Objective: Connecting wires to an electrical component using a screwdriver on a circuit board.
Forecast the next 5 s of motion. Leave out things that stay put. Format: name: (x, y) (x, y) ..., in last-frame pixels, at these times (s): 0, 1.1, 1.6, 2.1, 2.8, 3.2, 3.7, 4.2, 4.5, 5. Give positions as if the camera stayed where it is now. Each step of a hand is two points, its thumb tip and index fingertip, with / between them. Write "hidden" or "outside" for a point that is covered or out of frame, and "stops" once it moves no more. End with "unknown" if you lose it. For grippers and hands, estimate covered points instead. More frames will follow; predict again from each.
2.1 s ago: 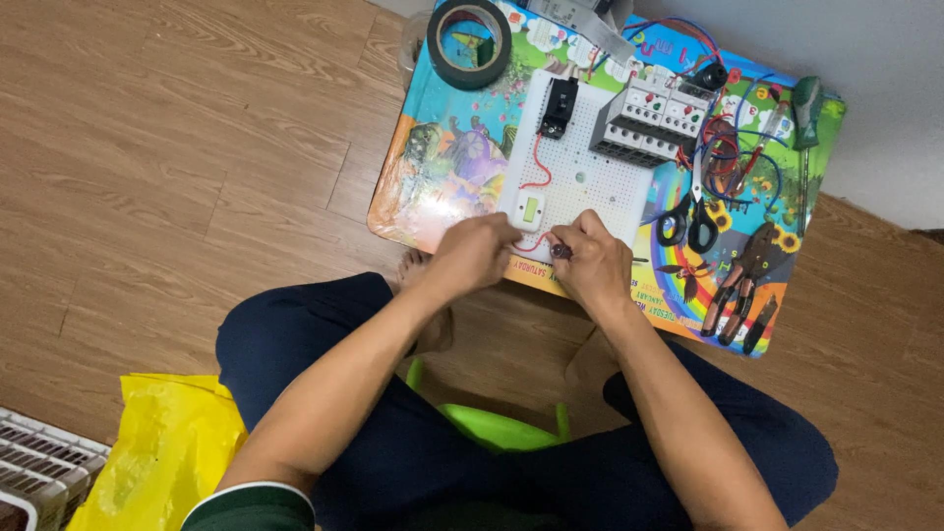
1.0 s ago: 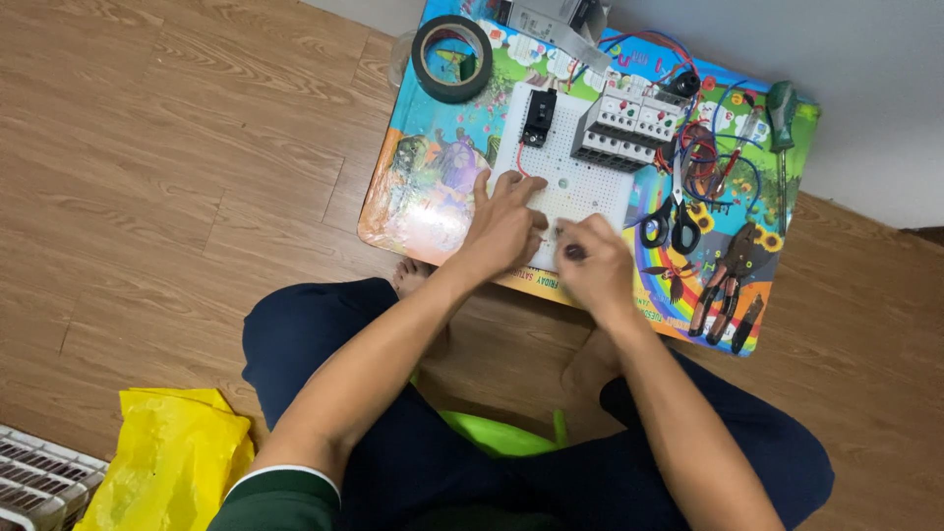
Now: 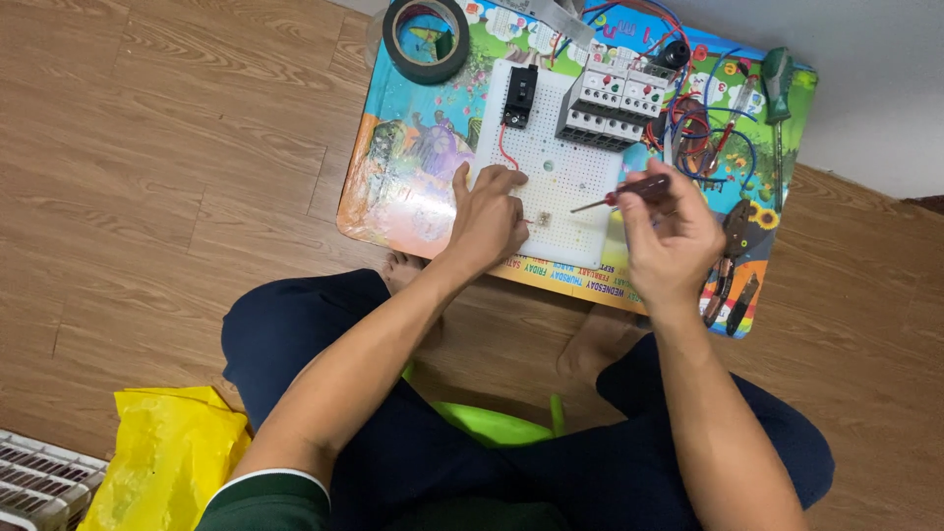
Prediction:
dark purple-handled screwdriver: (627, 193) (672, 210) (627, 211) (607, 228) stops
clear tester screwdriver with red cap: (717, 153) (717, 153) (717, 153) (685, 168) (615, 198) (562, 204) (566, 201) (555, 206) (558, 205) (566, 203)
right hand: (628, 194)/(649, 163) (650, 214)/(679, 209) (615, 207)/(627, 206) (745, 87)/(765, 95) (638, 198)/(672, 157) (577, 209)/(603, 173) (573, 211)/(602, 179) (561, 210)/(571, 179) (571, 207)/(576, 183) (576, 203)/(581, 176)

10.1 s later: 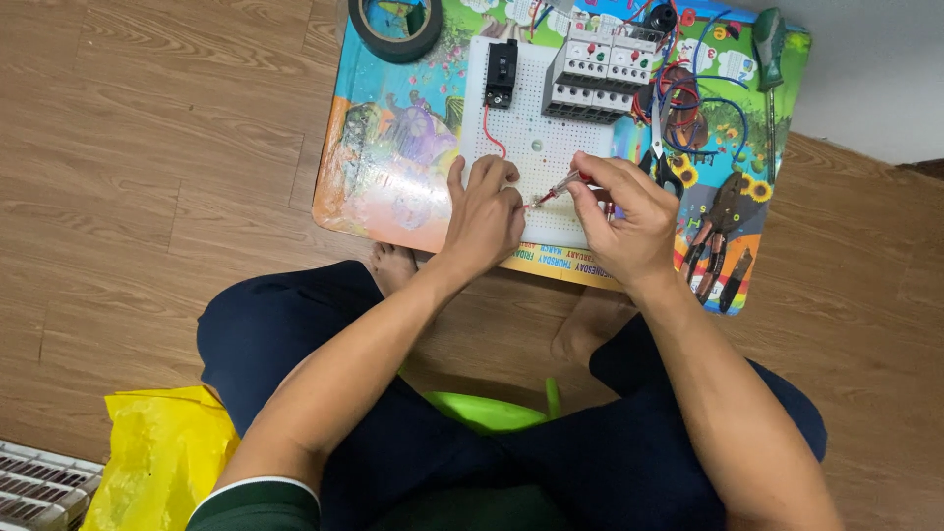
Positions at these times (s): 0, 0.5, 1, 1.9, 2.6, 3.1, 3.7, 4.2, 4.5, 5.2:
clear tester screwdriver with red cap: (565, 183) (570, 187) (544, 204) (556, 204) (560, 205) (568, 208) (550, 203) (554, 206) (547, 207) (559, 199)
right hand: (575, 180)/(575, 155) (585, 182)/(585, 162) (548, 195)/(541, 180) (554, 204)/(548, 179) (560, 205)/(540, 180) (573, 215)/(555, 198) (554, 204)/(543, 194) (552, 205)/(539, 179) (548, 206)/(541, 189) (559, 191)/(556, 161)

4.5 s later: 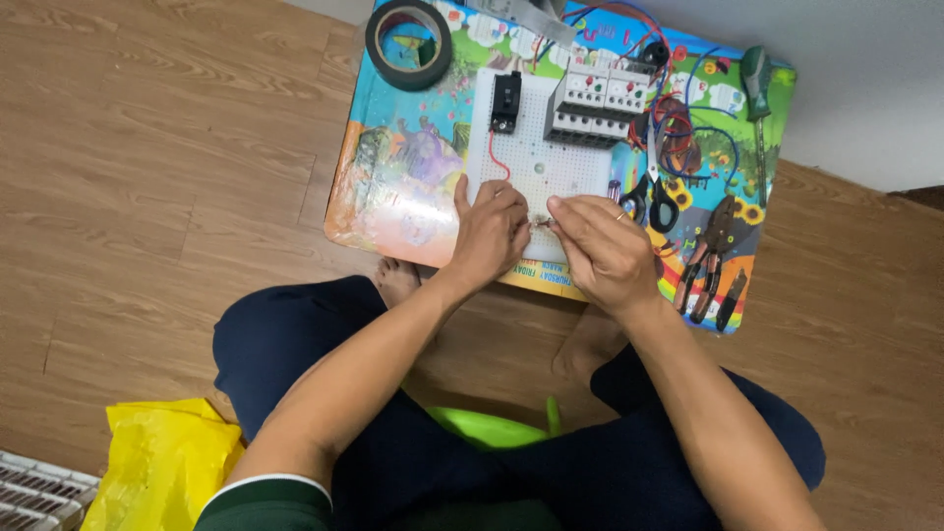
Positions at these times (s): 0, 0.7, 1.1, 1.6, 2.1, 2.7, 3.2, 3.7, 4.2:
clear tester screwdriver with red cap: (549, 223) (560, 215) (553, 217) (551, 218) (551, 219) (550, 221) (554, 217) (563, 215) (567, 210)
right hand: (549, 222)/(543, 206) (560, 207)/(557, 180) (557, 216)/(545, 186) (553, 215)/(541, 184) (552, 216)/(542, 202) (560, 227)/(540, 200) (563, 219)/(547, 209) (561, 214)/(558, 200) (577, 214)/(564, 191)

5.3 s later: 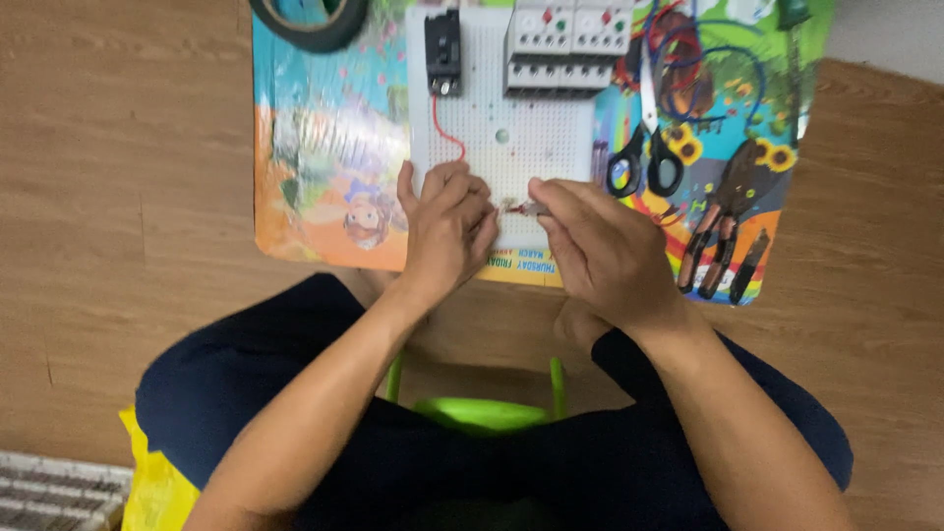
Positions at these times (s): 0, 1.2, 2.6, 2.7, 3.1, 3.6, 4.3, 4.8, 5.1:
clear tester screwdriver with red cap: (533, 209) (555, 183) (498, 197) (498, 196) (499, 199) (598, 188) (488, 253) (526, 252) (503, 257)
short red wire: hidden hidden hidden hidden hidden hidden (449, 243) (474, 235) (467, 242)
left hand: (494, 212)/(487, 219) (500, 208)/(493, 219) (490, 204)/(482, 222) (490, 207)/(482, 223) (489, 210)/(486, 217) (456, 205)/(459, 193) (420, 228)/(446, 188) (450, 251)/(448, 249) (451, 249)/(450, 251)
right hand: (543, 216)/(527, 185) (576, 199)/(558, 153) (535, 208)/(498, 208) (538, 208)/(501, 205) (527, 218)/(490, 211) (582, 198)/(591, 162) (455, 247)/(471, 244) (503, 243)/(492, 237) (491, 250)/(484, 243)

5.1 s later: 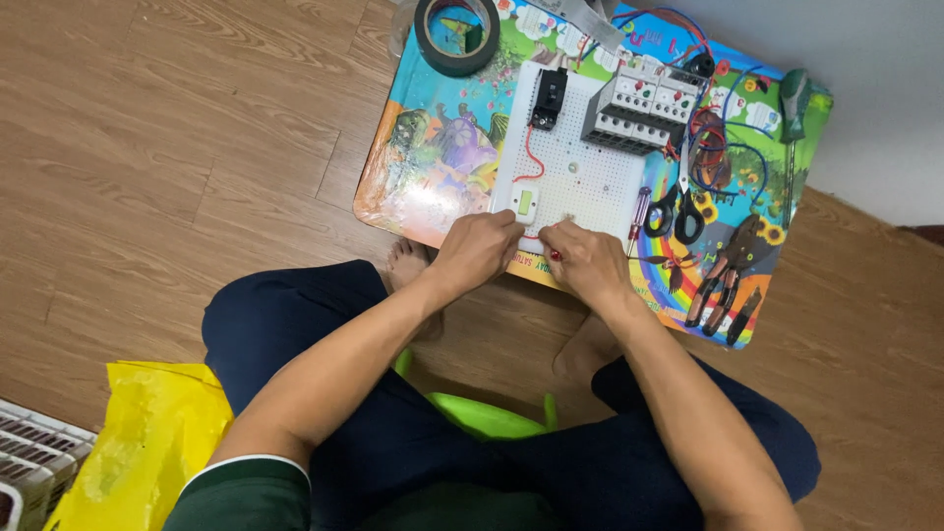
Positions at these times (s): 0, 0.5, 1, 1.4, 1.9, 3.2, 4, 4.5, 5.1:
clear tester screwdriver with red cap: (556, 255) (546, 252) (567, 242) (566, 237) (557, 243) (544, 255) (562, 241) (574, 251) (570, 253)
short red wire: (529, 237) (528, 237) (545, 229) (548, 228) (545, 230) (528, 234) (541, 231) (534, 234) (534, 234)
left hand: (516, 239)/(513, 242) (520, 240)/(510, 242) (529, 247)/(538, 240) (528, 245)/(538, 240) (527, 244)/(526, 248) (519, 243)/(510, 242) (530, 241)/(517, 246) (513, 240)/(510, 242) (516, 239)/(516, 235)
right hand: (547, 248)/(542, 241) (538, 240)/(538, 246) (561, 231)/(554, 228) (561, 232)/(557, 227) (570, 227)/(562, 226) (537, 244)/(540, 244) (560, 235)/(559, 233) (556, 239)/(551, 235) (554, 239)/(550, 239)

